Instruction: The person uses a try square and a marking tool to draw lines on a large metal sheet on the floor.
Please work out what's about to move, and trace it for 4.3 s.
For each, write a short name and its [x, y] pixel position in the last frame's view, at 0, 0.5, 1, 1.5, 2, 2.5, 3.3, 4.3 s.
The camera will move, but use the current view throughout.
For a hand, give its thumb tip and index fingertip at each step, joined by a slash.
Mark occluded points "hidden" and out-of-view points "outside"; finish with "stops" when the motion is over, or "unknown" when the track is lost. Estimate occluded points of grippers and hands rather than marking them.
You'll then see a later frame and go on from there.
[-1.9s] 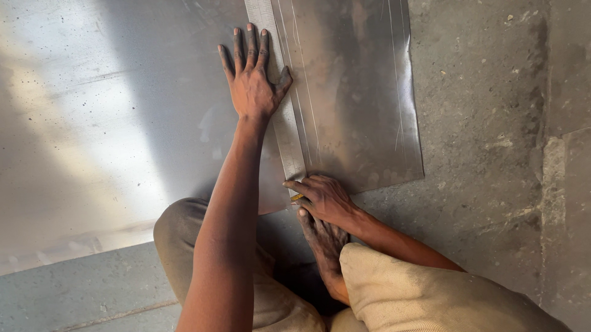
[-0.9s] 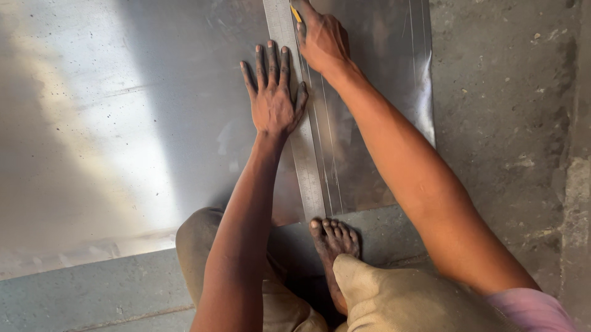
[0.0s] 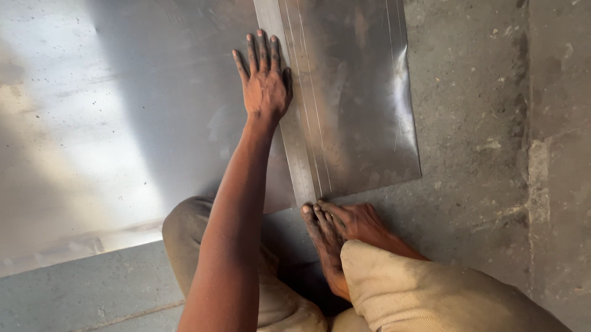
steel L-shaped try square: [289, 122] [288, 121] [286, 120] [353, 54] [377, 83] [383, 85] [378, 98] [388, 86]
yellow marking scriber: [322, 208] [321, 201] [326, 193] [486, 149] hidden hidden hidden [368, 213]
left hand: [287, 69]/[271, 37] [286, 69]/[269, 37] [289, 73]/[266, 33] [312, 109]/[339, 74] [343, 82]/[352, 52] [316, 57]/[321, 32] [312, 49]/[324, 9] [372, 67]/[388, 34]
right hand: [330, 210]/[317, 193] [322, 198]/[311, 182] [334, 200]/[327, 182] [480, 149]/[497, 132] [443, 149]/[467, 153] [408, 158]/[438, 164] [420, 139]/[443, 152] [373, 207]/[380, 201]

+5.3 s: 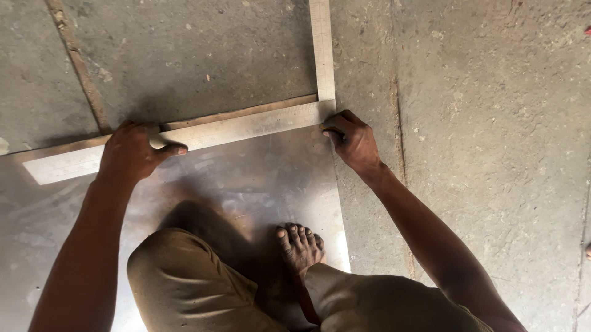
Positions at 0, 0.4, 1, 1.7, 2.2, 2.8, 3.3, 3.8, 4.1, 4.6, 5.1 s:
steel L-shaped try square: [217, 132] [216, 131] [218, 136] [162, 151] [162, 151] [220, 136] [211, 131] [210, 130] [207, 130] [210, 134] [217, 130]
yellow marking scriber: [332, 132] [335, 157] [341, 131] [347, 130] [347, 130] [334, 131] [335, 132] [344, 132] stops
left hand: [195, 153]/[159, 134] [200, 149]/[162, 128] [197, 146]/[162, 119] outside/[347, 311] outside/[297, 258] [150, 168]/[147, 134] [179, 152]/[136, 122] [177, 152]/[140, 121] [177, 151]/[140, 119] [174, 154]/[138, 133] [182, 146]/[144, 135]
right hand: [326, 130]/[326, 127] [337, 151]/[333, 152] [336, 130]/[336, 124] [341, 130]/[342, 123] [341, 131]/[340, 125] [329, 133]/[331, 126] [328, 136]/[330, 126] [335, 136]/[339, 126] stops

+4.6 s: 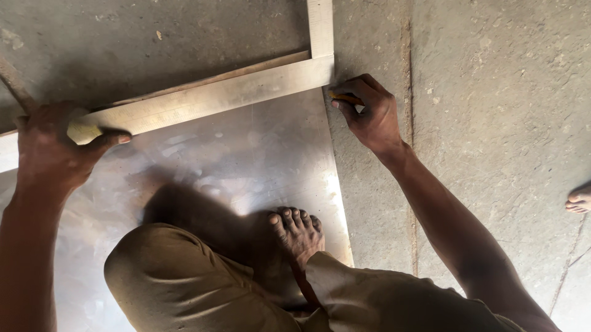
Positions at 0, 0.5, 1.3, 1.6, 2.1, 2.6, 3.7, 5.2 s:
steel L-shaped try square: [180, 106] [187, 102] [180, 103] [178, 102] [182, 102] [183, 100] [189, 97] [148, 116]
yellow marking scriber: [344, 98] [344, 98] [324, 91] [330, 115] [323, 92] [325, 112] [316, 93] [279, 112]
left hand: [138, 135]/[87, 113] [146, 125]/[94, 116] [145, 133]/[91, 98] [148, 128]/[97, 86] [148, 128]/[104, 90] [145, 129]/[109, 96] [147, 127]/[112, 88] [33, 174]/outside
right hand: [334, 100]/[337, 90] [332, 101]/[336, 91] [332, 86]/[325, 94] [328, 110]/[325, 112] [322, 88]/[322, 87] [320, 111]/[319, 109] [313, 92]/[313, 94] [281, 118]/[283, 91]

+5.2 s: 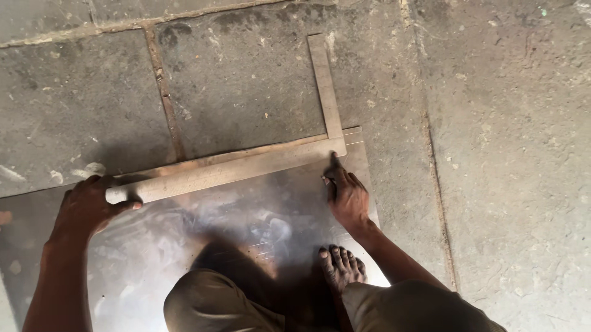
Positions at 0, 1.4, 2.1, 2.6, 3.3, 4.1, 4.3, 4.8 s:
steel L-shaped try square: [231, 172] [274, 155] stops
yellow marking scriber: [330, 172] [222, 187] [224, 178] [225, 181] [227, 199] [214, 180] [221, 207] [209, 184]
left hand: [149, 204]/[126, 179] [164, 193]/[145, 173] [170, 191]/[150, 169] stops
right hand: [331, 178]/[334, 157] [223, 190]/[220, 183] [227, 183]/[227, 182] [224, 185]/[222, 181] [225, 201]/[225, 198] [215, 183]/[217, 183] [222, 204]/[219, 204] [209, 188]/[207, 182]

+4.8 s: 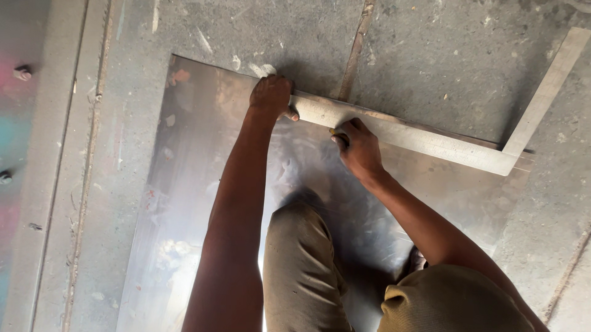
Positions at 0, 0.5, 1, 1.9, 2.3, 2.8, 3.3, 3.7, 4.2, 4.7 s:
steel L-shaped try square: [406, 136] [404, 135] [397, 135] [368, 191] stops
yellow marking scriber: [337, 134] [331, 171] [523, 152] [526, 227] [499, 260] [482, 247] [468, 244] [477, 247] [465, 247] [478, 259]
left hand: [293, 121]/[288, 95] [295, 120]/[288, 91] [295, 120]/[286, 85] [326, 188]/[321, 164] [332, 190]/[326, 168] stops
right hand: [334, 138]/[336, 132] [332, 172]/[329, 168] [501, 145]/[512, 147] [519, 223]/[518, 213] [496, 252]/[494, 249] [477, 245]/[478, 240] [471, 246]/[463, 245] [472, 247]/[473, 246] [464, 251]/[461, 248] [470, 255]/[472, 250]

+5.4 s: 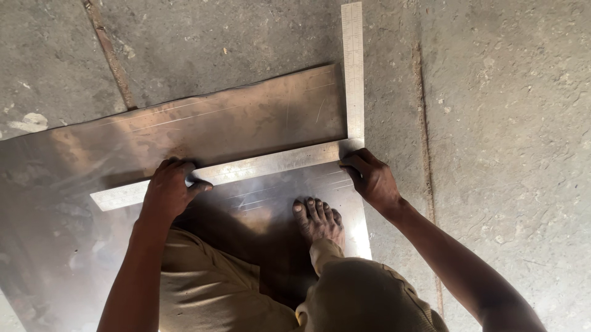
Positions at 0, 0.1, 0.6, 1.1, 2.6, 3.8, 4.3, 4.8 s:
steel L-shaped try square: [254, 167] [254, 167] [255, 166] [256, 166] [247, 206] stops
yellow marking scriber: [347, 164] [347, 165] [353, 175] [347, 166] [379, 180] [371, 109] [341, 89] [335, 80]
left hand: [210, 188]/[196, 170] [210, 188]/[196, 169] [211, 188]/[197, 167] [211, 188]/[197, 168] [218, 205]/[197, 206] stops
right hand: [344, 167]/[344, 163] [345, 163]/[344, 162] [347, 177]/[347, 176] [346, 164]/[344, 164] [378, 180]/[373, 169] [371, 123]/[376, 104] [344, 96]/[342, 75] [340, 88]/[338, 62]

